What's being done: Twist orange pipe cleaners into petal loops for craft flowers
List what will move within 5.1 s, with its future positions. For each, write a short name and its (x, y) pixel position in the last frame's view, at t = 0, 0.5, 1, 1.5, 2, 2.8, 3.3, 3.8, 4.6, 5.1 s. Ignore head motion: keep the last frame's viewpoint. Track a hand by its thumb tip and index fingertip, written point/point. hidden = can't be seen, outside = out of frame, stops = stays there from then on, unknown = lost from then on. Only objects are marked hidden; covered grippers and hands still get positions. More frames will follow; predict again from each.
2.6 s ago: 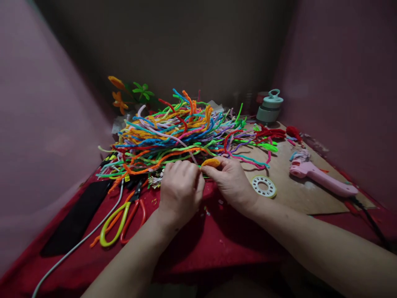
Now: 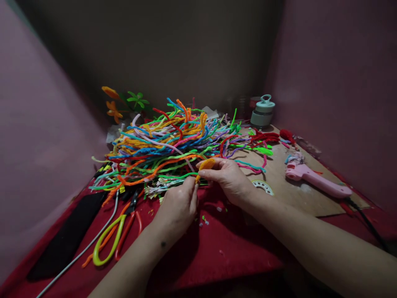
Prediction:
orange pipe cleaner petal: (203, 166) (203, 170) (208, 165) (209, 161) (211, 163) (209, 134) (256, 127) (263, 135) stops
left hand: (197, 186)/(200, 191) (208, 186)/(204, 200) (207, 186)/(206, 196) (204, 185)/(204, 191) (203, 184)/(201, 193) (202, 160)/(199, 165) (247, 139)/(244, 146) (252, 137)/(248, 139) (218, 182)/(219, 186) (211, 183)/(213, 186)
right hand: (199, 173)/(198, 168) (204, 160)/(198, 158) (205, 161)/(202, 159) (204, 162)/(202, 160) (199, 173)/(204, 175) (199, 172)/(197, 181) (185, 232)/(182, 229) unknown

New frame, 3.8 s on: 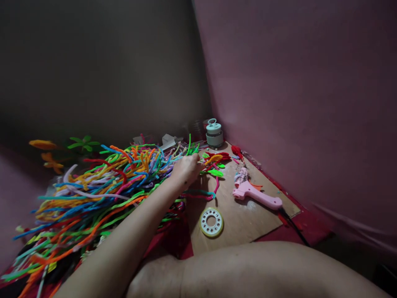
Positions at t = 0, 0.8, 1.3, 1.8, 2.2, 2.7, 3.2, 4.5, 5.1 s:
long orange pipe cleaner: hidden hidden hidden hidden hidden hidden hidden (52, 123) (106, 214)
left hand: (202, 164)/(201, 165) (162, 230)/(168, 232) (160, 230)/(165, 231) (157, 228)/(163, 228) (156, 227)/(162, 226) (114, 183)/(122, 179) (132, 179)/(134, 175) (121, 184)/(121, 168) (58, 218)/(66, 196)

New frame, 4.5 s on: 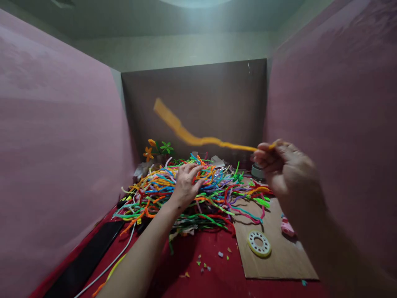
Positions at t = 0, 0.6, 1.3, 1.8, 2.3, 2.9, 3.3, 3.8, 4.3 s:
long orange pipe cleaner: (210, 141) (200, 195) (199, 197) (196, 197) (198, 197) (181, 193) (190, 190) (199, 184) (199, 181)
left hand: (204, 180)/(204, 170) (188, 186)/(189, 175) (168, 184)/(167, 182) (155, 187)/(156, 186) (147, 185)/(146, 189) (208, 210)/(210, 208) (209, 205)/(210, 208) (212, 212)/(212, 212) (216, 213)/(213, 217)
right hand: (277, 143)/(280, 143) (235, 187)/(239, 189) (231, 195)/(232, 196) (231, 196)/(234, 201) (240, 194)/(243, 196) (228, 207)/(228, 209) (222, 221)/(221, 222) (220, 224)/(221, 227) (219, 233)/(218, 229)

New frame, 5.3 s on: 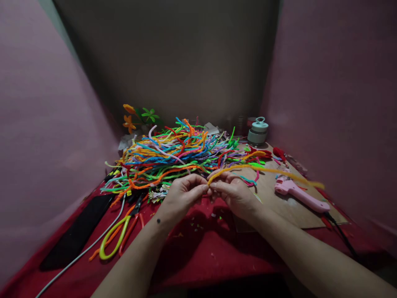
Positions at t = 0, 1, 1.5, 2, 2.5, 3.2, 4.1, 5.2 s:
long orange pipe cleaner: (264, 170) (295, 174) (272, 196) (289, 179) (290, 190) (288, 212) (288, 187) (283, 170)
scissors with yellow and red handles: (125, 228) (125, 228) (125, 228) (118, 236) (162, 253) (194, 232) stops
left hand: (210, 186)/(210, 189) (209, 189)/(209, 192) (166, 213)/(169, 213) (115, 241)/(118, 232) (168, 254)/(173, 226) (186, 237)/(189, 214) (180, 234)/(187, 211) (179, 239)/(188, 211)
right hand: (210, 186)/(209, 182) (210, 186)/(211, 187) (207, 192)/(208, 193) (210, 190)/(212, 189) (209, 191)/(211, 190) (208, 192)/(209, 190) (209, 198)/(211, 191) (211, 201)/(213, 188)

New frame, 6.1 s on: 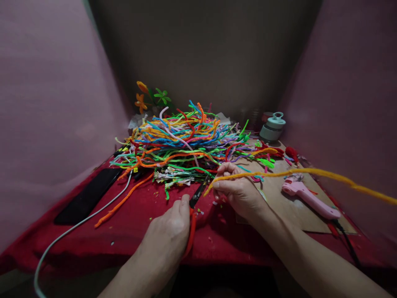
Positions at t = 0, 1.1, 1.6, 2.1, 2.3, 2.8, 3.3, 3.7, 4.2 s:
long orange pipe cleaner: (301, 171) (227, 150) (214, 151) (218, 160) (216, 153) (192, 145) (183, 147) (210, 160) (207, 160)
scissors with yellow and red handles: (191, 214) hidden (132, 190) stops
left hand: (178, 219)/(188, 198) (155, 181)/(151, 183) (219, 166)/(214, 175) (219, 164)/(215, 170) (220, 162)/(217, 167) (196, 134)/(192, 138) (188, 139)/(184, 139) (215, 162)/(208, 166) (212, 160)/(210, 166)
right hand: (215, 186)/(221, 173) (209, 184)/(212, 175) (206, 193)/(203, 189) (197, 193)/(200, 205) (200, 192)/(203, 204) (206, 201)/(207, 209) (199, 204)/(194, 205) (211, 176)/(209, 181) (217, 175)/(213, 181)

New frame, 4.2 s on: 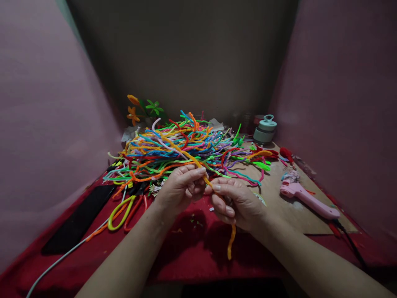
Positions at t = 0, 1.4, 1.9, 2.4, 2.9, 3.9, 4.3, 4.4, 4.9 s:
long orange pipe cleaner: (202, 171) (196, 185) (196, 184) (196, 187) (197, 191) (201, 188) (196, 178) (197, 176) (207, 179)
scissors with yellow and red handles: (130, 208) (99, 233) (151, 216) (158, 210) (168, 210) (160, 217) (117, 225) (123, 220) (130, 215)
left hand: (207, 170)/(206, 176) (97, 230)/(98, 224) (146, 226)/(160, 203) (154, 213)/(165, 194) (160, 213)/(171, 197) (153, 221)/(165, 203) (127, 214)/(117, 223) (129, 211)/(120, 219) (131, 208)/(125, 213)
right hand: (213, 186)/(210, 193) (211, 195)/(207, 193) (210, 193)/(207, 192) (209, 195)/(204, 192) (209, 199)/(202, 194) (213, 196)/(208, 191) (212, 186)/(215, 189) stops

